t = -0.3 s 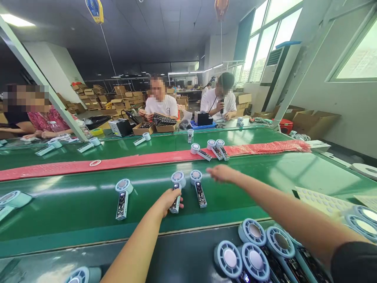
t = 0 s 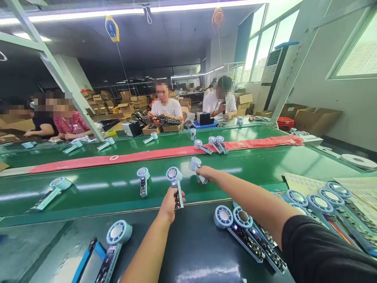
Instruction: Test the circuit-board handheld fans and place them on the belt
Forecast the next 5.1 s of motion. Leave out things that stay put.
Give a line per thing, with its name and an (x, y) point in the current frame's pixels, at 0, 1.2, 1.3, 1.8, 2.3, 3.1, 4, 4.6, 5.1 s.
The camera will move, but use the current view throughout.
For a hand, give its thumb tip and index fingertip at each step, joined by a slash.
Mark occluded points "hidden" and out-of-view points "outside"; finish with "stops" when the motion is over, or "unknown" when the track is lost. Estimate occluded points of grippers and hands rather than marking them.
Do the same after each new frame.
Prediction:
light blue handheld fan with exposed circuit board: (176, 185) (180, 190) (180, 190) stops
light blue handheld fan with exposed circuit board: (188, 172) (195, 186) (195, 186) (197, 186) (195, 186) stops
left hand: (179, 188)/(180, 189) (185, 201)/(183, 193) (185, 201)/(184, 193) (188, 201)/(185, 193) stops

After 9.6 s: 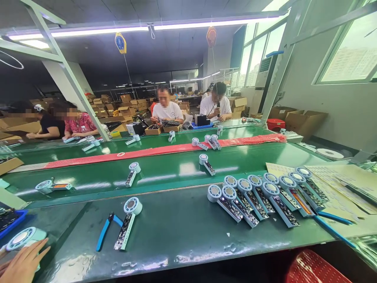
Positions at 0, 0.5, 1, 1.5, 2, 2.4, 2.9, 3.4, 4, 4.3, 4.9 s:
light blue handheld fan with exposed circuit board: hidden (154, 191) (183, 174) (182, 174) (183, 175) stops
light blue handheld fan with exposed circuit board: hidden (232, 175) (192, 170) (191, 170) (192, 170) stops

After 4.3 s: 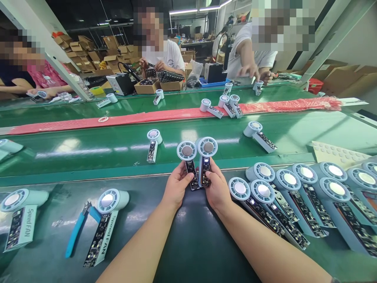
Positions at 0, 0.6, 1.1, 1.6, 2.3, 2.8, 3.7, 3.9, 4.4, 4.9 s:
light blue handheld fan with exposed circuit board: (190, 162) (191, 162) (187, 162) (212, 160) (222, 97) (222, 107) stops
light blue handheld fan with exposed circuit board: (206, 158) (207, 158) (204, 157) (239, 145) (230, 98) (232, 103) stops
light blue handheld fan with exposed circuit board: (259, 135) (259, 135) (259, 135) (259, 135) (259, 135) (328, 111) (203, 152) stops
light blue handheld fan with exposed circuit board: (154, 144) (154, 144) (154, 144) (154, 144) (171, 138) (168, 162) (186, 156) stops
left hand: (194, 173)/(189, 160) (196, 174)/(191, 161) (196, 175)/(186, 164) (210, 205)/(195, 164) (171, 147)/(169, 148) (168, 168)/(171, 162) (191, 166)/(184, 156) (192, 167)/(185, 157) (192, 168)/(188, 159) (193, 168)/(189, 158)
right hand: (205, 172)/(204, 157) (204, 171)/(205, 156) (196, 181)/(201, 156) (216, 183)/(223, 139) (227, 108)/(232, 103) (273, 125)/(278, 129) (199, 164)/(199, 153) (201, 164)/(199, 153) stops

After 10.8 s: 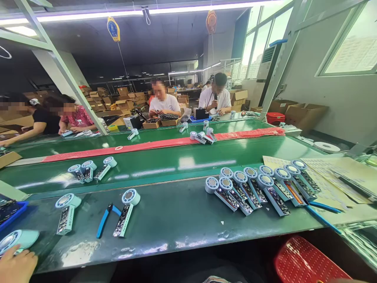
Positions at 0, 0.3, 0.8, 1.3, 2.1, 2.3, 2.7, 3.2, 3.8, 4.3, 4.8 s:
light blue handheld fan with exposed circuit board: hidden hidden hidden hidden (181, 168) (181, 168) (181, 168) (181, 169) (165, 171) (168, 173) (180, 171)

